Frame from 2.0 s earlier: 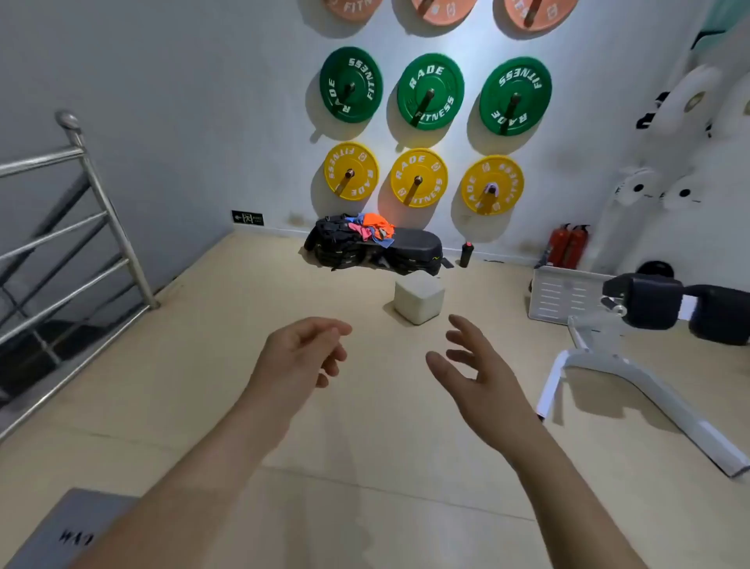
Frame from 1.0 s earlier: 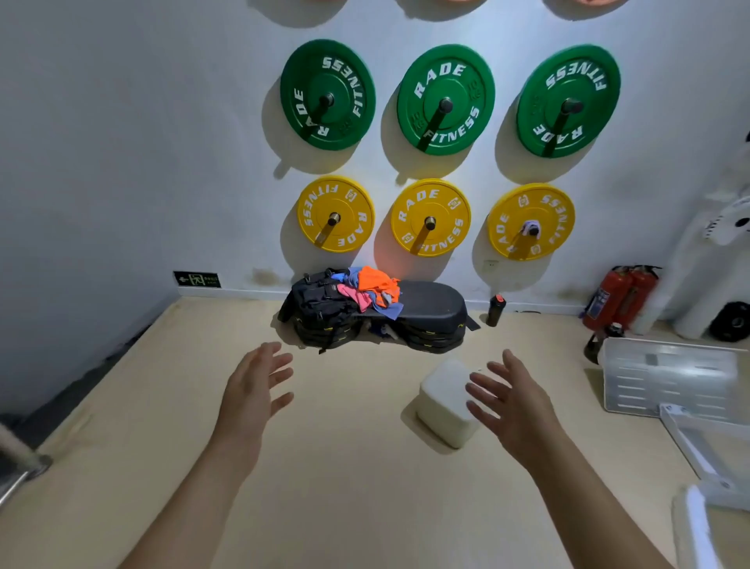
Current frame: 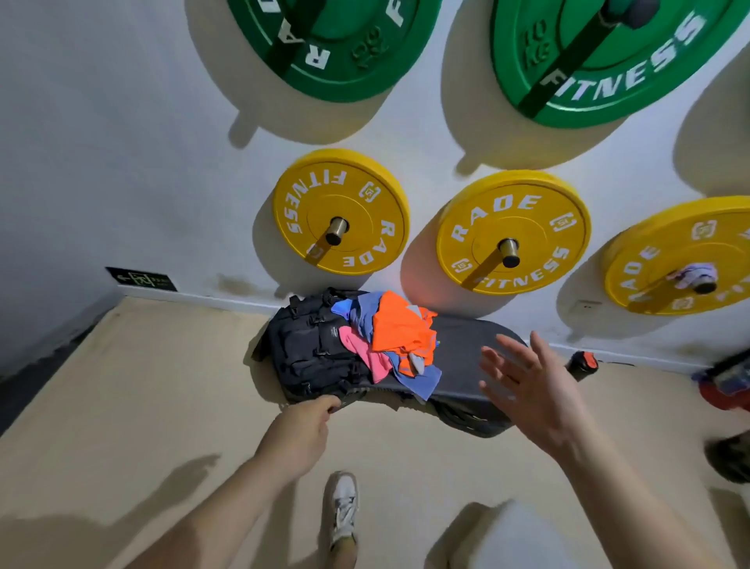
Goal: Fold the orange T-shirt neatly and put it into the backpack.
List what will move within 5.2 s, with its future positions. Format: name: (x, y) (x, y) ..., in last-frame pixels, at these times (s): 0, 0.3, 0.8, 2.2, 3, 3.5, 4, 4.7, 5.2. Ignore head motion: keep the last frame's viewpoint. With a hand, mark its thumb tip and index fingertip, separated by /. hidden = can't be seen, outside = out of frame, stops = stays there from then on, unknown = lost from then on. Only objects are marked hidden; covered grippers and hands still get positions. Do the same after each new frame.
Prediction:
orange T-shirt: (403, 328) (403, 328) (403, 328) (376, 335) (440, 307) (466, 344) (475, 336) (460, 323) (506, 358)
light gray cloth: (416, 363) (416, 363) (416, 363) (398, 346) (420, 371) (420, 371) (424, 342) (419, 336) (419, 336)
left hand: (319, 415)/(339, 398) (349, 316)/(363, 317) (387, 311)/(389, 303) (369, 298)/(371, 314) (439, 332)/(418, 314) (464, 325)/(472, 315) (411, 342)/(418, 337) (456, 293)/(462, 291) (551, 315)/(564, 308)
right hand: (525, 332)/(489, 337) (466, 279)/(450, 289) (428, 282)/(422, 282) (383, 322)/(379, 318) (464, 264)/(467, 256) (471, 321)/(465, 310) (490, 312)/(485, 309) (495, 294)/(489, 287) (547, 342)/(548, 302)

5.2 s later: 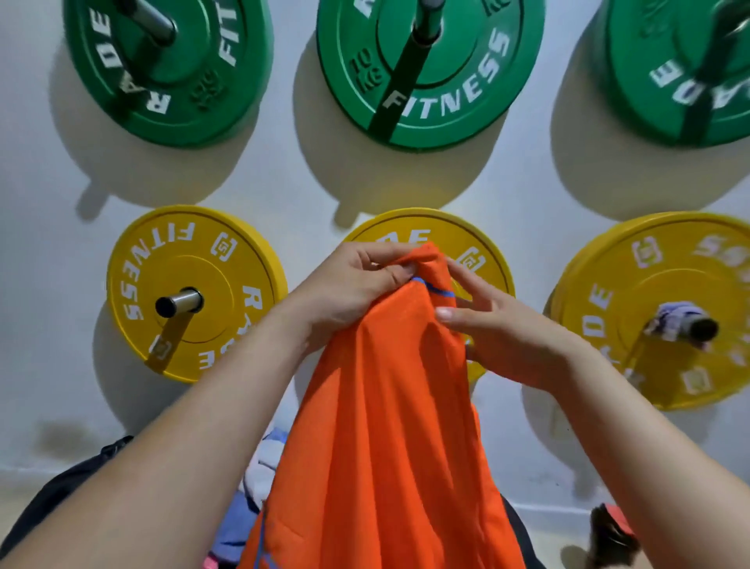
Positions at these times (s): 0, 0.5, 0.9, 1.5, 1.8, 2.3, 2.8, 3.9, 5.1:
orange T-shirt: (387, 434) (472, 440) (475, 446) (478, 461) (532, 459) (516, 483) (425, 502) (413, 515) (417, 499)
left hand: (415, 268)/(435, 249) (388, 436)/(370, 437) (374, 328)/(366, 334) (486, 357)/(510, 321) (471, 497)/(466, 474) (378, 326)/(398, 328) (349, 404)/(337, 416) (383, 469)/(393, 465) (509, 499)/(527, 497)
right hand: (424, 328)/(416, 264) (543, 293)/(527, 295) (557, 351)/(560, 357) (496, 364)/(475, 344) (534, 315)/(518, 312) (689, 277)/(688, 316) (494, 406)/(503, 424) (486, 483)/(485, 482) (494, 481)/(498, 481)

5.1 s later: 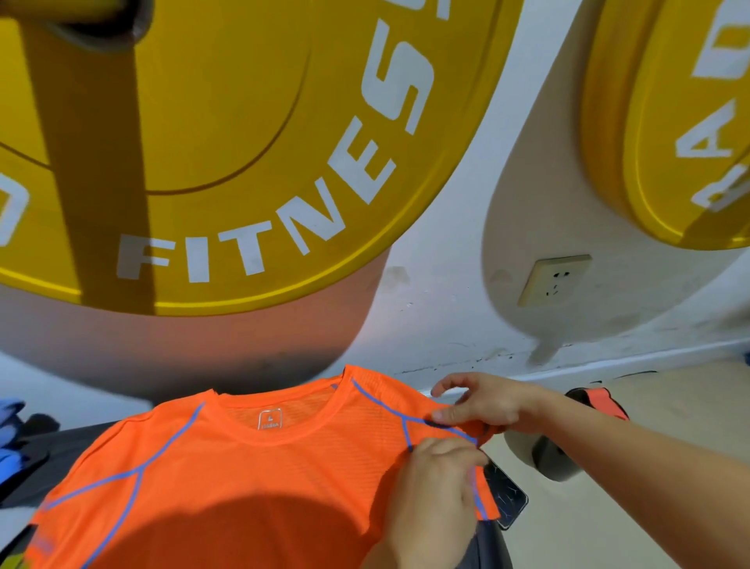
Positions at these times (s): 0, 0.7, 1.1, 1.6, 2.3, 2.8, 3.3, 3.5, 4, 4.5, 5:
orange T-shirt: (281, 499) (332, 475) (297, 502) (250, 519) (242, 521) (243, 519) outside outside outside outside outside
left hand: (461, 470)/(492, 455) (373, 352)/(371, 344) (142, 436)/(152, 401) (49, 480)/(38, 488) (30, 520)/(41, 458) (14, 530)/(37, 455) outside outside outside outside (485, 543)/(477, 530)
right hand: (429, 418)/(435, 406) (469, 377)/(476, 370) (335, 388)/(329, 372) (170, 457)/(164, 410) (156, 442)/(172, 389) (177, 443)/(186, 389) outside/(443, 515) outside outside outside (500, 453)/(502, 480)

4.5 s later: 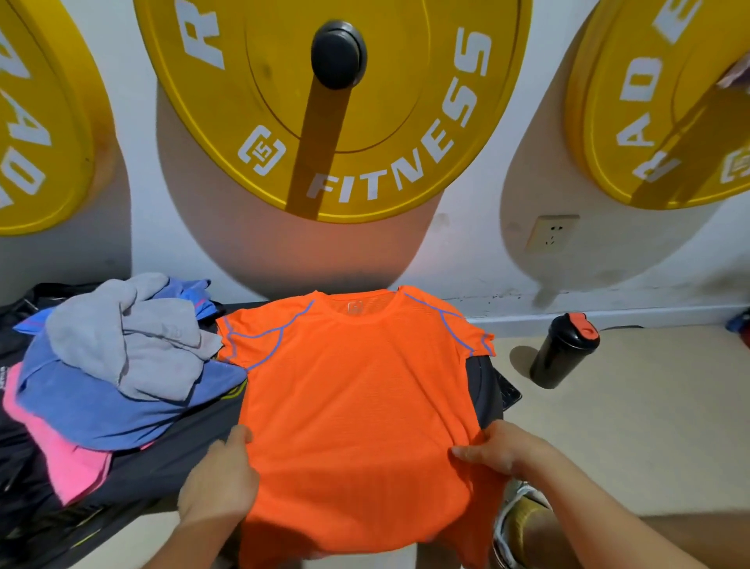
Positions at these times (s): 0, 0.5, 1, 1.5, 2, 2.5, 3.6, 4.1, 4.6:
orange T-shirt: (361, 422) (362, 376) (362, 362) (374, 350) (362, 364) (361, 370) (362, 362) (344, 356) (339, 353)
left hand: (233, 466)/(252, 433) (485, 352)/(481, 353) (504, 371)/(500, 361) (474, 316)/(489, 303) (438, 335)/(440, 325) (470, 375)/(455, 356) (241, 332)/(216, 343) (247, 344)/(235, 338) (230, 346)/(215, 350)
right hand: (449, 449)/(476, 457) (500, 326)/(500, 340) (478, 327)/(475, 333) (475, 277)/(466, 266) (437, 292)/(431, 284) (444, 296)/(466, 297) (281, 326)/(274, 313) (246, 319)/(246, 316) (239, 308)/(243, 314)

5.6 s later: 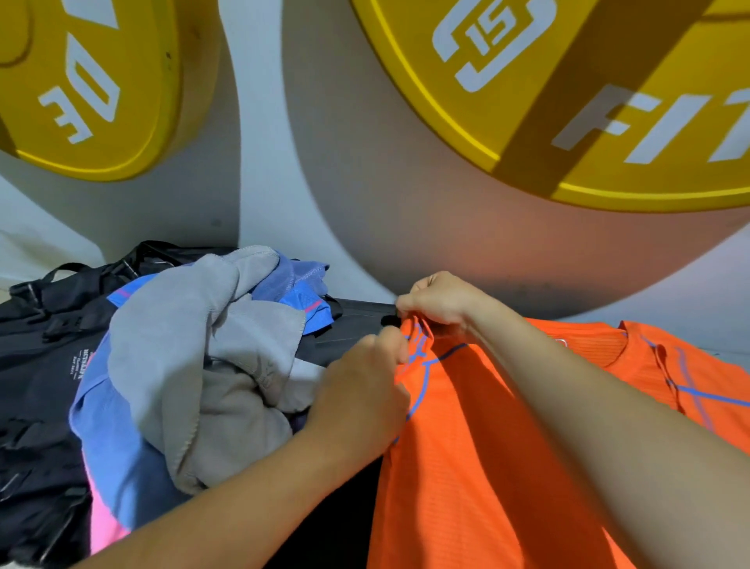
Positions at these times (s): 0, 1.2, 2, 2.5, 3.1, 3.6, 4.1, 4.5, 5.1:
orange T-shirt: (545, 458) (559, 462) (542, 458) (543, 480) outside outside outside outside outside
left hand: (389, 370)/(404, 353) (389, 363)/(410, 338) (386, 355)/(398, 317) (391, 341)/(412, 321) outside outside outside outside outside
right hand: (401, 317)/(417, 307) (430, 320)/(434, 300) (699, 354)/(716, 355) outside outside outside outside outside outside

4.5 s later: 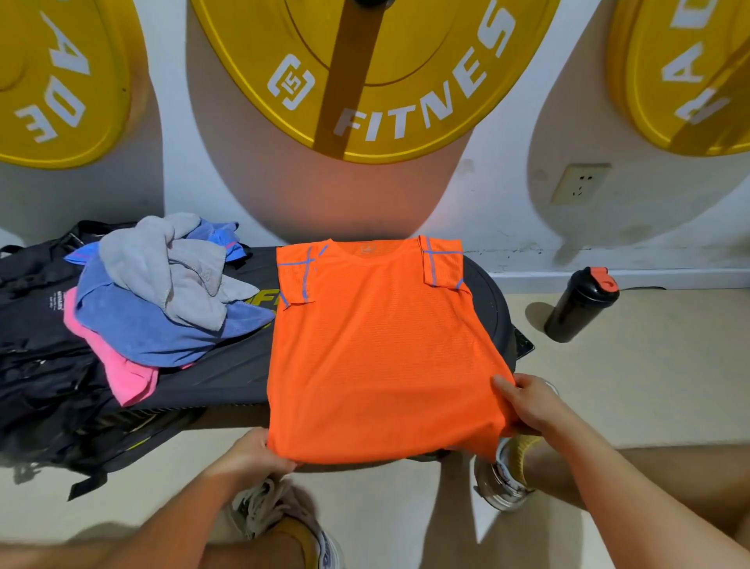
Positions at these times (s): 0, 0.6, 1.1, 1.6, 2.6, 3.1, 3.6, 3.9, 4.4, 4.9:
orange T-shirt: (381, 354) (378, 357) (381, 386) (385, 310) (375, 294) (372, 291) (370, 289) (372, 295) stops
left hand: (295, 476)/(287, 466) (260, 414)/(266, 431) (224, 462)/(237, 435) (213, 327)/(227, 288) (287, 274)/(270, 274) (289, 325)/(287, 331) (279, 316)/(279, 327) (278, 339)/(273, 346) stops
right hand: (486, 375)/(494, 384) (500, 404)/(511, 411) (542, 435)/(559, 418) (556, 300)/(542, 272) (472, 260)/(476, 277) (469, 311)/(467, 313) (473, 309)/(479, 310) (487, 324)/(492, 320) (488, 307)/(485, 308) (489, 330)/(488, 333)

